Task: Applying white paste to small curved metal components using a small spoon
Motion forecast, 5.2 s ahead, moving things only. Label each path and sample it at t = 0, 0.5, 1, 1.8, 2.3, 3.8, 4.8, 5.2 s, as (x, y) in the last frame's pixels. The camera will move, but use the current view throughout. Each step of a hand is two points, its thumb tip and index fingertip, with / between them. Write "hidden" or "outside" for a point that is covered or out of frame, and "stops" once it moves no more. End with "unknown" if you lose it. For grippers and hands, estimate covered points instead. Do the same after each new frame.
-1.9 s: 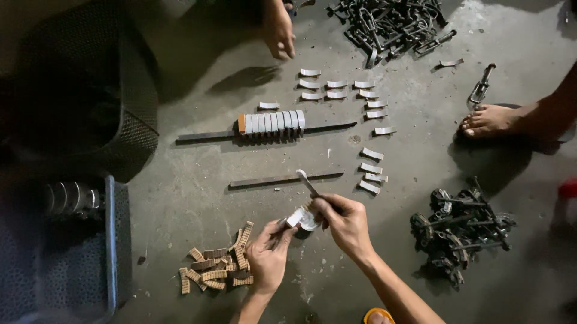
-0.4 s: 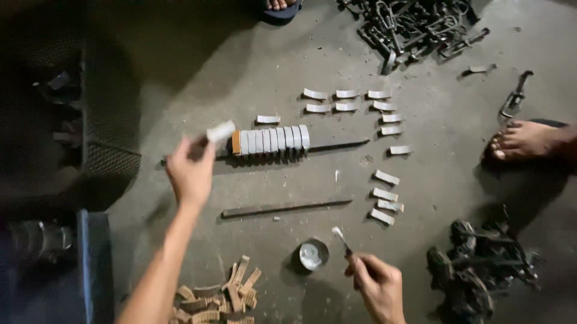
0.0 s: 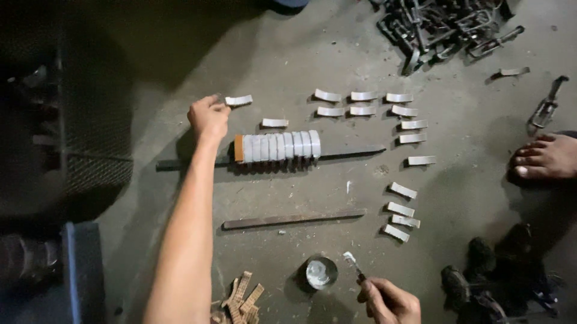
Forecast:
small flat metal spoon: (355, 266) (335, 278) (326, 279) (307, 299) (318, 289) (309, 299) (362, 271) (352, 270)
small curved ribbed component: (239, 100) (240, 115) stops
small curved ribbed component: hidden hidden (230, 278) (296, 313) (303, 319) outside (264, 198) (272, 111)
left hand: (226, 112)/(215, 97) (221, 285)/(222, 269) (238, 269)/(230, 256) (295, 308)/(280, 305) (302, 314)/(290, 315) (296, 316)/(285, 309) (245, 206)/(238, 190) (255, 116)/(248, 104)
right hand: (367, 287)/(363, 287) (345, 296)/(343, 297) (336, 297)/(334, 289) (319, 313)/(312, 321) (333, 309)/(331, 300) (320, 312)/(313, 321) (372, 296)/(365, 290) (364, 288)/(358, 294)

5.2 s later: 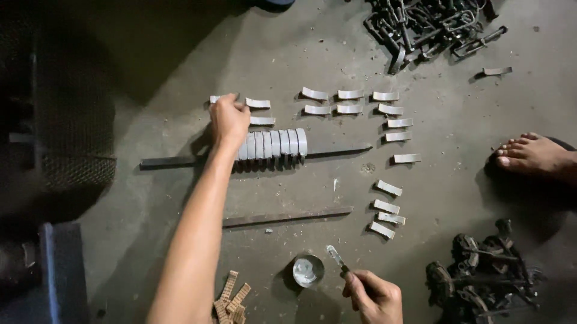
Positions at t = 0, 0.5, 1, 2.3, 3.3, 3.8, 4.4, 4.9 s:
small flat metal spoon: (339, 260) (324, 259) (319, 273) (307, 278) (307, 243) (299, 271) (310, 281) (337, 267)
small curved ribbed component: hidden hidden (229, 264) (287, 276) (297, 276) (286, 275) (289, 273) (285, 259)
left hand: (243, 108)/(235, 96) (200, 257)/(200, 254) (231, 267)/(231, 263) (286, 307)/(273, 309) (293, 301)/(284, 278) (281, 304)/(271, 295) (283, 302)/(271, 297) (279, 283)/(268, 277)
right hand: (350, 278)/(344, 283) (338, 277)/(335, 283) (331, 293)/(330, 285) (317, 295)/(315, 290) (312, 273)/(310, 259) (314, 290)/(310, 297) (319, 295)/(319, 293) (345, 283)/(339, 279)

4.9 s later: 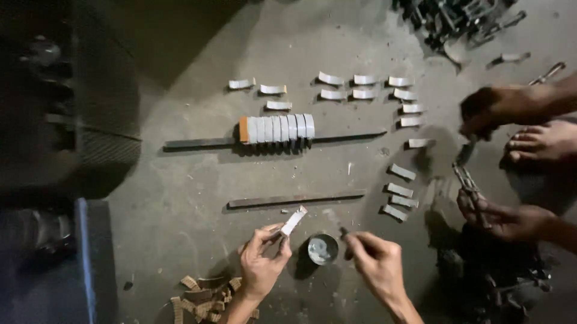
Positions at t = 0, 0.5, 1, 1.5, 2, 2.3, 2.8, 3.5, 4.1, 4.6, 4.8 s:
small flat metal spoon: (341, 229) (324, 236) (347, 206) (340, 250) (340, 230) (334, 242) (338, 246) (329, 247) (333, 257) (332, 241) (324, 249)
small curved ribbed component: (293, 221) (298, 218) (295, 226) (266, 69) (267, 75) stops
small curved ribbed component: hidden hidden hidden hidden hidden hidden hidden hidden (248, 262) (245, 239) (280, 247)
left hand: (287, 242)/(278, 236) (294, 239)/(282, 239) (291, 247)/(280, 242) (257, 75)/(257, 68) (256, 139)/(248, 157) (319, 270)/(304, 218) (319, 254)/(317, 225) (318, 260)/(298, 224) (240, 270)/(238, 259) (241, 256)/(232, 248) (278, 266)/(267, 255)
right hand: (348, 242)/(343, 240) (332, 246)/(326, 241) (356, 223)/(348, 226) (350, 267)/(347, 270) (353, 247)/(351, 234) (351, 249)/(348, 243) (355, 254)/(353, 251) (342, 261)/(337, 263) (345, 271)/(349, 267) (342, 258)/(337, 267) (337, 264)/(327, 269)

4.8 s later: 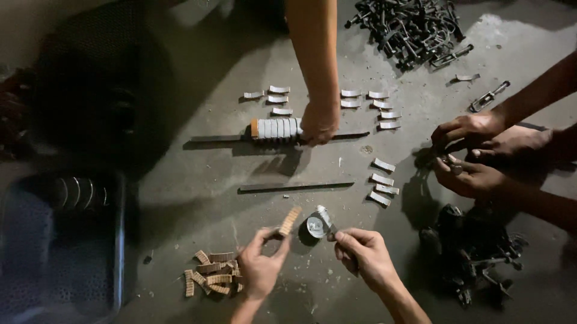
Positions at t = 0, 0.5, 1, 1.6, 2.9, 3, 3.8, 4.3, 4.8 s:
small flat metal spoon: (327, 221) (325, 215) (335, 208) (310, 202) (317, 216) (330, 206) (332, 240) (337, 224) (339, 222)
small curved ribbed component: (289, 221) (298, 219) (307, 227) (307, 236) (303, 222) (302, 223) (387, 143) (386, 155) (386, 155)
left hand: (288, 237)/(279, 227) (297, 238)/(287, 235) (303, 244)/(294, 236) (297, 241)/(290, 214) (298, 243)/(287, 239) (296, 241)/(288, 235) (369, 151)/(369, 151) (219, 231)/(219, 220) (199, 251)/(200, 242)
right hand: (339, 234)/(330, 239) (336, 230)/(332, 228) (345, 227)/(341, 223) (316, 225)/(312, 219) (328, 230)/(326, 227) (341, 222)/(338, 223) (338, 250)/(337, 243) (346, 239)/(348, 233) (347, 233)/(349, 229)

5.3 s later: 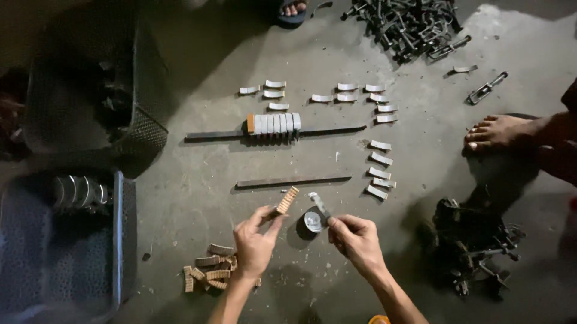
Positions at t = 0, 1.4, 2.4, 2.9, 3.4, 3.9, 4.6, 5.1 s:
small flat metal spoon: (321, 207) (303, 198) (302, 215) (308, 217) (347, 193) (340, 209) (333, 212) (328, 208)
small curved ribbed component: (288, 200) (302, 234) (297, 205) (298, 207) (268, 177) (249, 94) stops
left hand: (284, 218)/(278, 208) (296, 223)/(302, 205) (295, 225)/(286, 214) (293, 225)/(284, 220) (261, 199)/(252, 187) (238, 98)/(235, 91) (211, 250)/(223, 239) (260, 222)/(260, 208)
right hand: (332, 221)/(326, 227) (315, 219)/(308, 209) (314, 227)/(307, 234) (322, 230)/(320, 227) (357, 209)/(352, 213) (349, 221)/(346, 228) (342, 226)/(340, 221) (338, 220)/(339, 215)

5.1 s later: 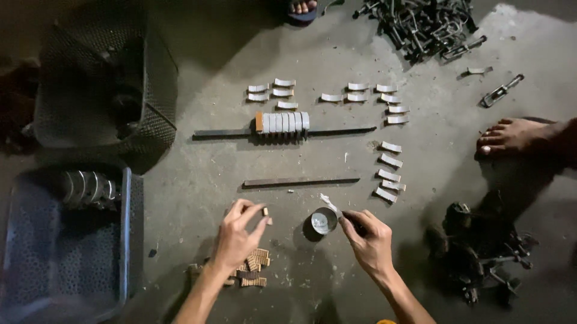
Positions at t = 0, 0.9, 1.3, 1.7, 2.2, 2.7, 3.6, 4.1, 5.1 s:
small flat metal spoon: (333, 208) (316, 210) (346, 186) (300, 197) (331, 185) (321, 204) (346, 218) (431, 232) (331, 215)
small curved ribbed component: (265, 212) (305, 199) (303, 202) (304, 232) (309, 206) (303, 202) (310, 191) (422, 174) (411, 167)
left hand: (263, 219)/(264, 206) (302, 219)/(293, 210) (297, 218)/(292, 201) (299, 219)/(306, 206) (303, 224)/(296, 214) (298, 220)/(291, 211) (295, 210)/(291, 198) (414, 175)/(416, 172) (239, 246)/(239, 232)
right hand: (342, 221)/(343, 215) (329, 224)/(326, 220) (354, 203)/(349, 209) (312, 220)/(308, 210) (339, 199)/(330, 201) (333, 215)/(331, 217) (356, 233)/(350, 240) (427, 243)/(419, 238) (338, 230)/(341, 223)

